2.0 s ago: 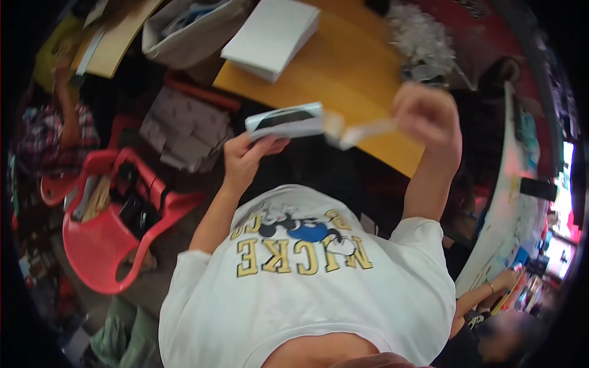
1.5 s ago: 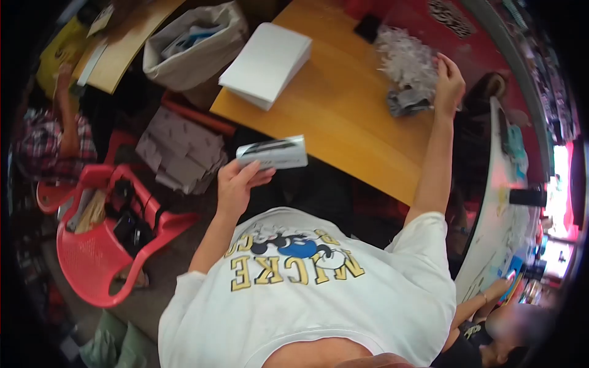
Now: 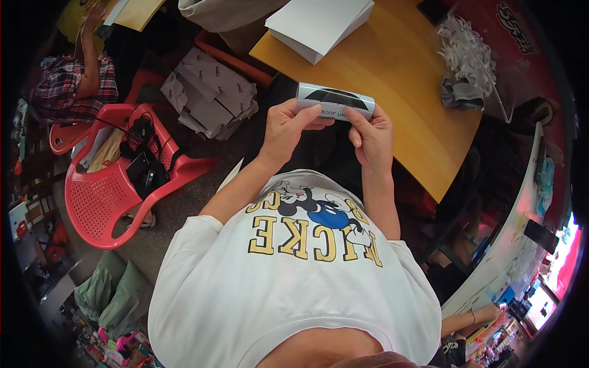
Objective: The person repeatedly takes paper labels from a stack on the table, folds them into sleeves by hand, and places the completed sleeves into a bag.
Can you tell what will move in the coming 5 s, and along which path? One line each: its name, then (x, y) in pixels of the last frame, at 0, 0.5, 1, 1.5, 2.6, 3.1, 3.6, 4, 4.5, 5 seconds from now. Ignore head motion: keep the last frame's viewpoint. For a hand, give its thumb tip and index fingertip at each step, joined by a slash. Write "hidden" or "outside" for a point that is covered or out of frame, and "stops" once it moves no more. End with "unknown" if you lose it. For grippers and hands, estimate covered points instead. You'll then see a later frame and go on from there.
umbrella paper label: (335, 102) (333, 107) (312, 107) outside hidden hidden hidden hidden hidden hidden
umbrella paper label: (318, 20) (318, 20) (318, 20) (318, 20) (311, 15) (296, 113) (318, 129) (324, 116) (322, 115) (316, 116)
left hand: (318, 108)/(326, 107) (318, 101)/(321, 102) (276, 103)/(279, 102) outside (297, 136)/(274, 95) (273, 105)/(280, 82) (296, 148)/(313, 147) (286, 133)/(298, 131) (301, 140)/(315, 127) (297, 130)/(306, 124)
right hand: (350, 111)/(350, 102) (362, 113)/(353, 115) (354, 115)/(344, 119) (360, 126)/(352, 120) (328, 52)/(324, 43) (341, 148)/(337, 141) (349, 121)/(347, 119) (363, 130)/(366, 123) (359, 129)/(366, 129) (351, 124)/(357, 125)

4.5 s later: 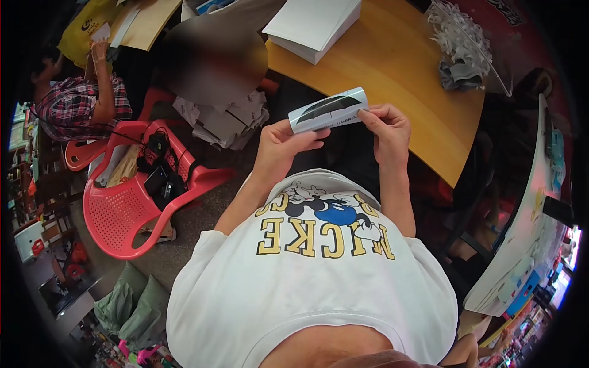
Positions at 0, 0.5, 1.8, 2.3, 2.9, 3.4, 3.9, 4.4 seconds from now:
umbrella paper label: (329, 110) (323, 113) (323, 115) (310, 106) (309, 102) stops
left hand: (309, 130)/(320, 117) (304, 122)/(313, 117) (298, 120)/(309, 117) (293, 117)/(303, 110) (301, 116)/(308, 107) (304, 115)/(309, 106) (303, 118)/(308, 115) (300, 122)/(299, 112)
right hand: (363, 115)/(369, 115) (355, 113)/(360, 113) (343, 110)/(336, 110) (344, 108)/(348, 95) (343, 112)/(344, 107) (345, 109)/(347, 106) (341, 111)/(340, 105) (353, 96)/(350, 94)

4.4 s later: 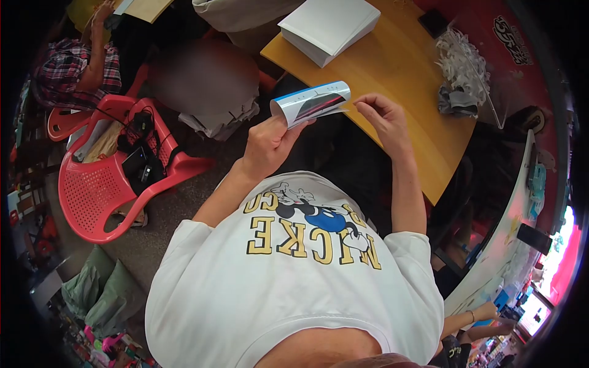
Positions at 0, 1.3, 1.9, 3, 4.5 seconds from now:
umbrella paper label: (311, 103) (316, 113) (315, 112) (322, 108) (329, 119)
left hand: (304, 124)/(305, 113) (306, 133)/(308, 121) (308, 130)/(310, 122) (300, 106)/(312, 105) (309, 117)/(315, 119)
right hand: (358, 106)/(356, 103) (345, 120)/(346, 122) (401, 161)/(401, 159) (356, 120)/(362, 115) (357, 120)/(349, 122)

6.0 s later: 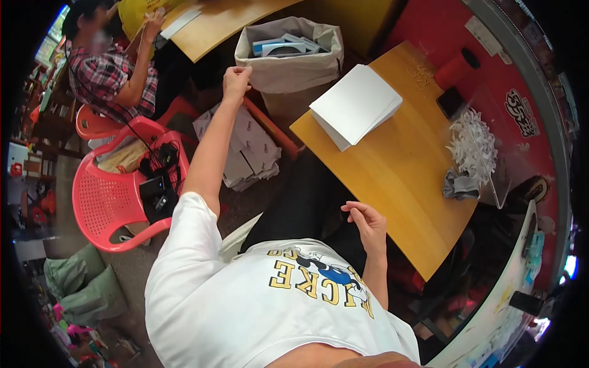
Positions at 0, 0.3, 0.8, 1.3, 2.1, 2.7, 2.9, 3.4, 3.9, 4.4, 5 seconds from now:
umbrella paper label: (356, 103) (356, 103) (356, 103) (356, 103) (356, 103) (356, 103) (356, 103) (345, 112) (322, 211) (329, 200) (346, 196)
white fabric bag: (289, 57) (289, 56) (306, 71) (304, 71) (299, 67) (284, 78) stops
left hand: (251, 67)/(244, 69) (254, 57)/(248, 64) (271, 95)/(269, 95) (257, 85)/(252, 92) (251, 71)/(249, 81) (284, 184)/(275, 172) (293, 191)/(283, 173) (296, 190)/(291, 172) (313, 208)/(322, 186) (313, 209)/(330, 210) (313, 211)/(318, 206)
right hand: (353, 210)/(348, 204) (338, 204)/(333, 198) (389, 66)/(385, 65) (355, 49)/(357, 47) (355, 51)/(356, 49) (355, 132)/(359, 112) (348, 140)/(352, 126) (358, 156)/(359, 149) (365, 227)/(364, 223) (369, 211)/(368, 208) (379, 203)/(382, 199)

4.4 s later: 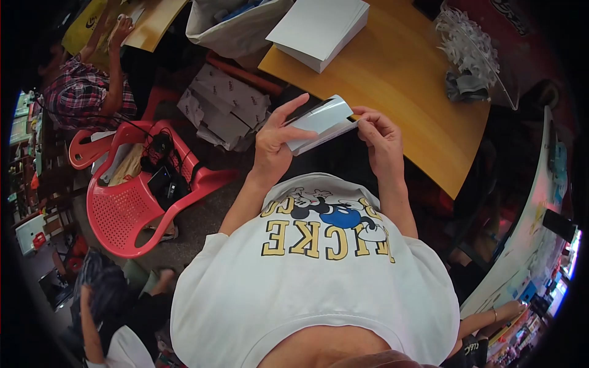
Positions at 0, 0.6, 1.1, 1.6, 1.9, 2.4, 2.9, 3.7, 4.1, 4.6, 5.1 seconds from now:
umbrella paper label: (319, 124) (338, 117) (328, 118) (325, 120) (324, 122) (323, 122) (320, 123) (315, 118) (313, 108) stops
left hand: (299, 136)/(315, 130) (299, 138)/(306, 132) (308, 139)/(317, 128) (308, 133)/(314, 126) (306, 134)/(313, 129) (302, 129)/(310, 127) (311, 130)/(318, 125) (312, 131)/(316, 121) (311, 122)/(315, 112) (308, 124)/(311, 114) (309, 128)/(310, 118)
right hand: (363, 122)/(361, 120) (373, 111)/(374, 107) (359, 114)/(361, 113) (353, 117)/(354, 111) (352, 119)/(352, 114) (348, 119)/(348, 114) (346, 120)/(346, 116) (351, 131)/(353, 127) (347, 122)/(347, 118) (346, 121)/(345, 117) (344, 123)/(342, 119)

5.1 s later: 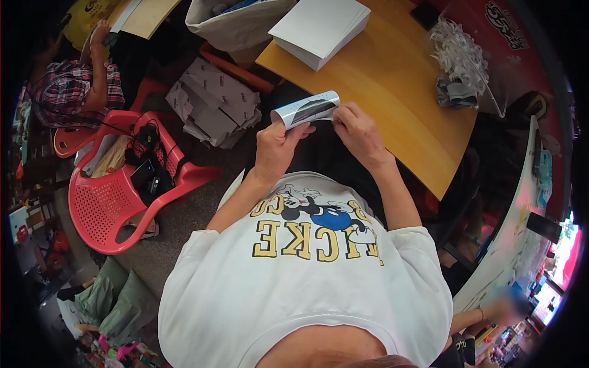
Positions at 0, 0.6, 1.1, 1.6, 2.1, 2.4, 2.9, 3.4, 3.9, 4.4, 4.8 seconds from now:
umbrella paper label: (306, 109) (308, 111) (313, 116) (313, 118) (312, 116) (312, 117) (311, 120) (311, 119) (311, 118) (308, 115) (313, 108)
left hand: (305, 124)/(307, 114) (307, 127)/(306, 116) (309, 132)/(311, 118) (308, 134)/(310, 120) (301, 134)/(308, 119) (304, 133)/(309, 118) (300, 137)/(306, 123) (307, 134)/(309, 121) (309, 134)/(309, 122) (294, 120)/(301, 115) (299, 113)/(307, 109)
right hand: (338, 121)/(338, 117) (340, 122)/(342, 119) (348, 124)/(347, 123) (342, 124)/(345, 128) (343, 121)/(341, 122) (340, 124)/(340, 125) (344, 126)/(344, 130) (340, 127)/(343, 128) (395, 169)/(400, 166) (443, 68)/(442, 64) (347, 116)/(352, 112)

